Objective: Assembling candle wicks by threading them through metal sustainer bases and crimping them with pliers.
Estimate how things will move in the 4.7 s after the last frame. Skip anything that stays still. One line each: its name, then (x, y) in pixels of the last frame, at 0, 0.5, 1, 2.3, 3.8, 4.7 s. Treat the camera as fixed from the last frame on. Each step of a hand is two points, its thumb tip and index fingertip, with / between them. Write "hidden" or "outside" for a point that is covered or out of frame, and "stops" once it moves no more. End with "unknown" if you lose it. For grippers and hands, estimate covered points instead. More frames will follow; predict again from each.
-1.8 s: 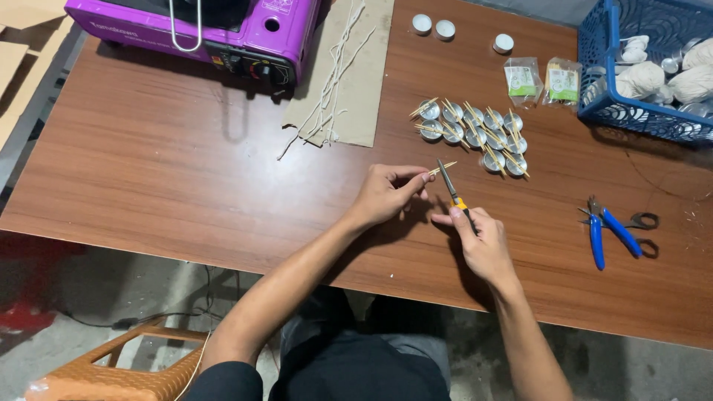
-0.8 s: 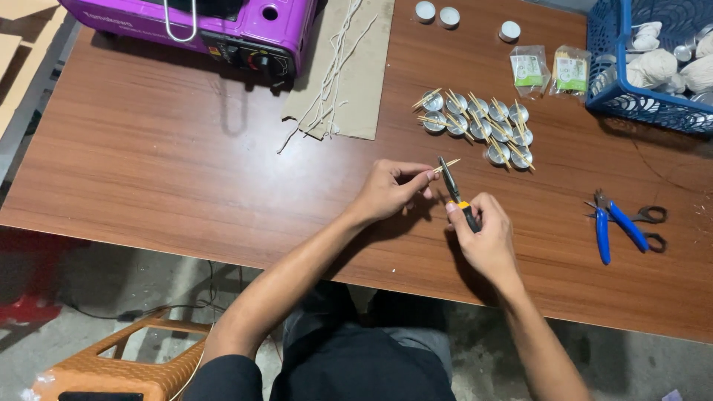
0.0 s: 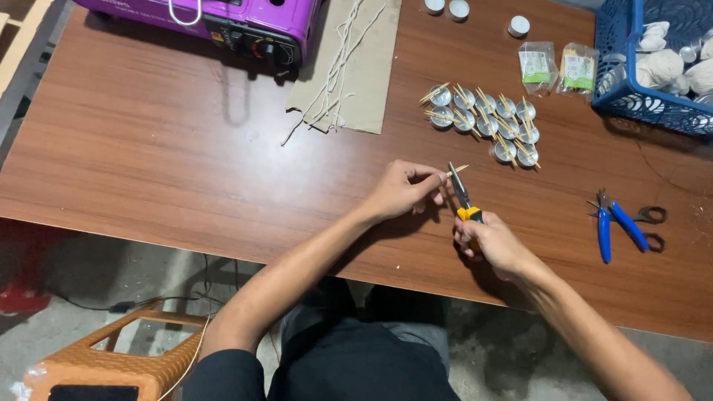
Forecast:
yellow and black needle-nose pliers: (467, 209) (464, 209) (463, 207) (461, 211) (567, 198) (588, 182)
toothpick pair with wick: (453, 170) (451, 171) (448, 173) (447, 176) (443, 175) (452, 191)
left hand: (444, 178)/(453, 183) (439, 179)/(447, 185) (439, 181)/(446, 188) (439, 184)/(444, 191) (432, 181)/(433, 183) (434, 190)/(431, 198)
right hand: (460, 239)/(459, 229) (466, 239)/(445, 219) (464, 236)/(451, 229) (460, 236)/(453, 235) (553, 216)/(565, 200) (666, 154)/(674, 153)

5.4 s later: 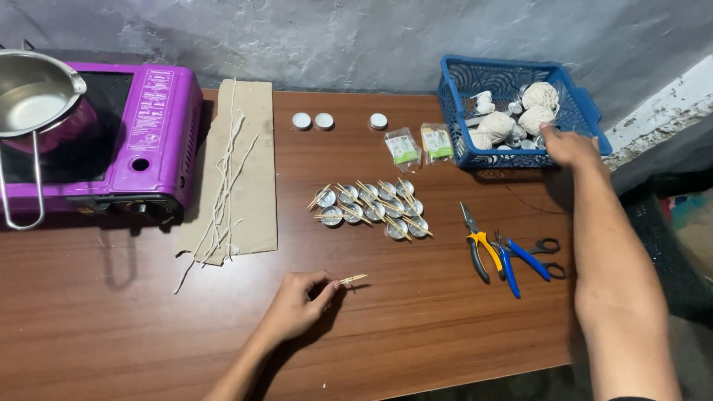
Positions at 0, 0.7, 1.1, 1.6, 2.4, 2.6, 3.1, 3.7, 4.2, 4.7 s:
toothpick pair with wick: (352, 280) (349, 273) (341, 268) (340, 267) (344, 273) (345, 271) (375, 228) stops
aluminium tealight cup: hidden (552, 118) (382, 237) (376, 230) stops
left hand: (338, 284)/(344, 292) (333, 280)/(333, 291) (327, 276)/(329, 288) (325, 275)/(327, 287) (330, 278)/(330, 287) (331, 278)/(330, 287) (324, 269)/(327, 273) (325, 270)/(329, 277) stops
right hand: (542, 120)/(551, 134) (556, 127)/(556, 117) (381, 255)/(375, 251) (381, 242)/(378, 242) (350, 277)/(347, 274) (352, 275)/(349, 273) (386, 242)/(388, 242) (386, 240)/(389, 239) (386, 240)/(389, 240) (384, 247)/(387, 250)

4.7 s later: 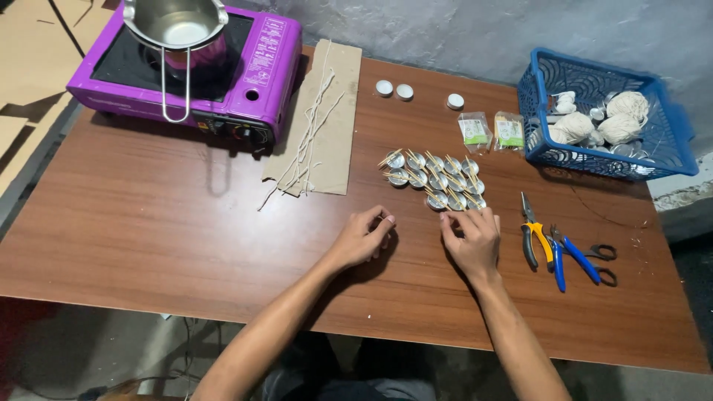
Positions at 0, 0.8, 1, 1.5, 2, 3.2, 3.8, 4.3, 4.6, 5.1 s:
black-handled scissors: (593, 258) (593, 258) (593, 258) (593, 258) (593, 258) (597, 256) (602, 258) (647, 230) (543, 252) (421, 248)
short white wick piece: hidden hidden hidden hidden hidden hidden (356, 185) (364, 191) (397, 202) (412, 209)
left hand: (390, 219)/(392, 228) (391, 220)/(385, 227) (392, 218)/(385, 228) (386, 209)/(387, 229) (392, 216)/(385, 232) (323, 183)/(323, 178) (349, 191)/(349, 192) (357, 195)/(359, 197) (389, 203)/(390, 208) (405, 209)/(401, 218)
right hand: (443, 215)/(446, 218) (444, 228)/(453, 239) (446, 226)/(455, 238) (449, 225)/(457, 240) (447, 227)/(455, 242) (606, 256)/(605, 244) (607, 273)/(609, 250) (682, 254)/(695, 227) (522, 279)/(523, 271) (415, 266)/(428, 276)

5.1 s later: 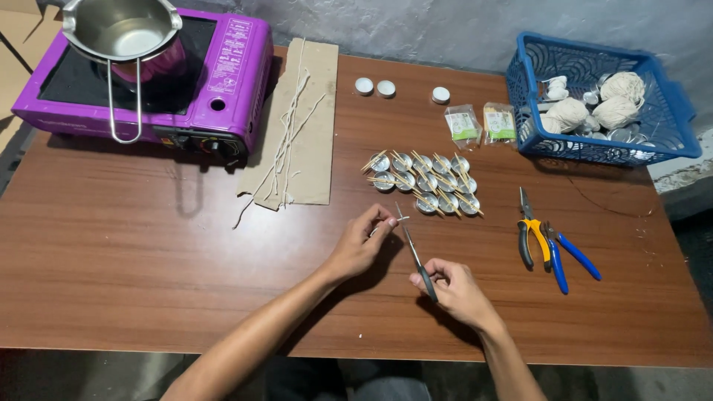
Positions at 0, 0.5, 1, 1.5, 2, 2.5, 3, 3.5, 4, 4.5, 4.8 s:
black-handled scissors: (416, 257) (413, 259) (416, 253) (415, 251) (417, 256) (483, 263) (567, 206) (556, 198) stops
left hand: (394, 220)/(391, 229) (397, 225)/(395, 228) (399, 226)/(393, 230) (405, 230)/(401, 231) (407, 230)/(402, 232) (327, 190)/(326, 189) (289, 178)/(284, 174) (299, 182)/(296, 176) (304, 186)/(302, 184) stops
right hand: (410, 279)/(425, 289) (411, 284)/(421, 290) (411, 275)/(425, 297) (418, 267)/(426, 292) (417, 272)/(425, 294) (475, 288)/(475, 286) (561, 225)/(588, 228) (559, 218)/(577, 211) (503, 160)/(499, 148) (502, 150)/(506, 147) (502, 142)/(507, 144)

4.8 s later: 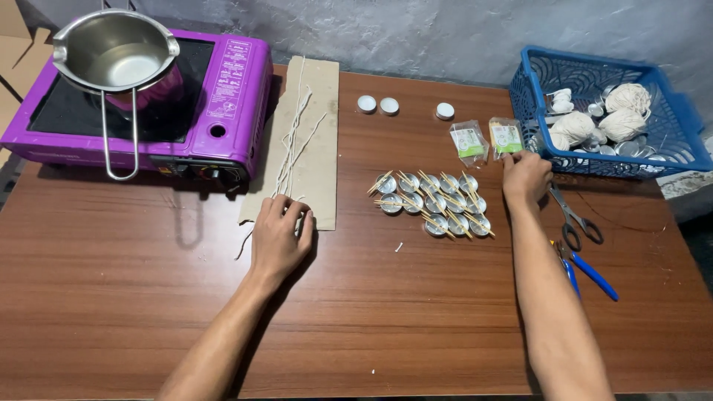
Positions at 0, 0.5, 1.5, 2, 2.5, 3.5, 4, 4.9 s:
pair of wooden toothpicks: hidden hidden hidden (515, 158) (510, 160) (510, 162) (522, 173) (390, 266)
left hand: (308, 215)/(306, 215) (308, 215)/(306, 213) (304, 216)/(305, 214) (299, 214)/(299, 210) (298, 213)/(298, 210) (298, 213)/(299, 211) (299, 215)/(301, 212) (376, 274)/(381, 268)
right hand: (506, 156)/(512, 158) (507, 162)/(509, 163) (509, 166)/(509, 166) (520, 166)/(518, 165) (512, 168)/(511, 171) (514, 165)/(514, 168) (533, 185)/(532, 187) (406, 266)/(404, 264)

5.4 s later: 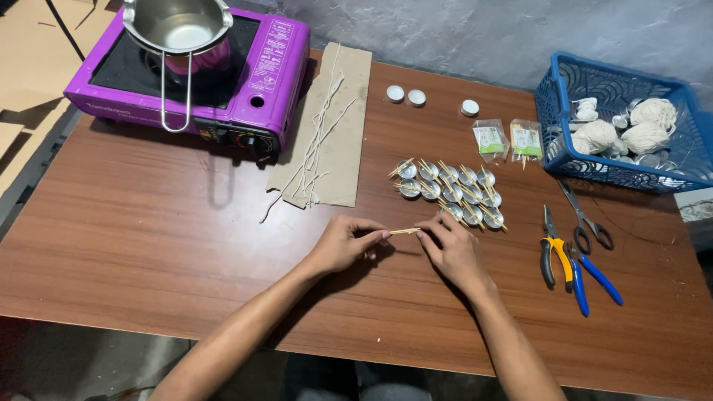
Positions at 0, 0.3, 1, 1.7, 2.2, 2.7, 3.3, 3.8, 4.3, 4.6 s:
short white wick piece: (416, 231) (424, 229) (421, 236) (408, 241) (407, 247) (400, 254) (407, 249) stops
pair of wooden toothpicks: (402, 232) (404, 229) (409, 239) (412, 242) (407, 247) (399, 254) (405, 249) (406, 251) stops
left hand: (384, 235)/(390, 232) (389, 237)/(394, 234) (394, 245)/(400, 242) (395, 248)/(400, 249) (392, 251)/(396, 252) (387, 253)/(391, 259) (399, 251)/(405, 246) (392, 255)/(396, 250) (393, 259)/(397, 254) (394, 259)/(399, 257)
right hand: (419, 234)/(417, 227) (432, 232)/(430, 231) (429, 236)/(425, 236) (410, 244)/(408, 245) (415, 254)/(413, 232) (408, 256)/(403, 251) stops

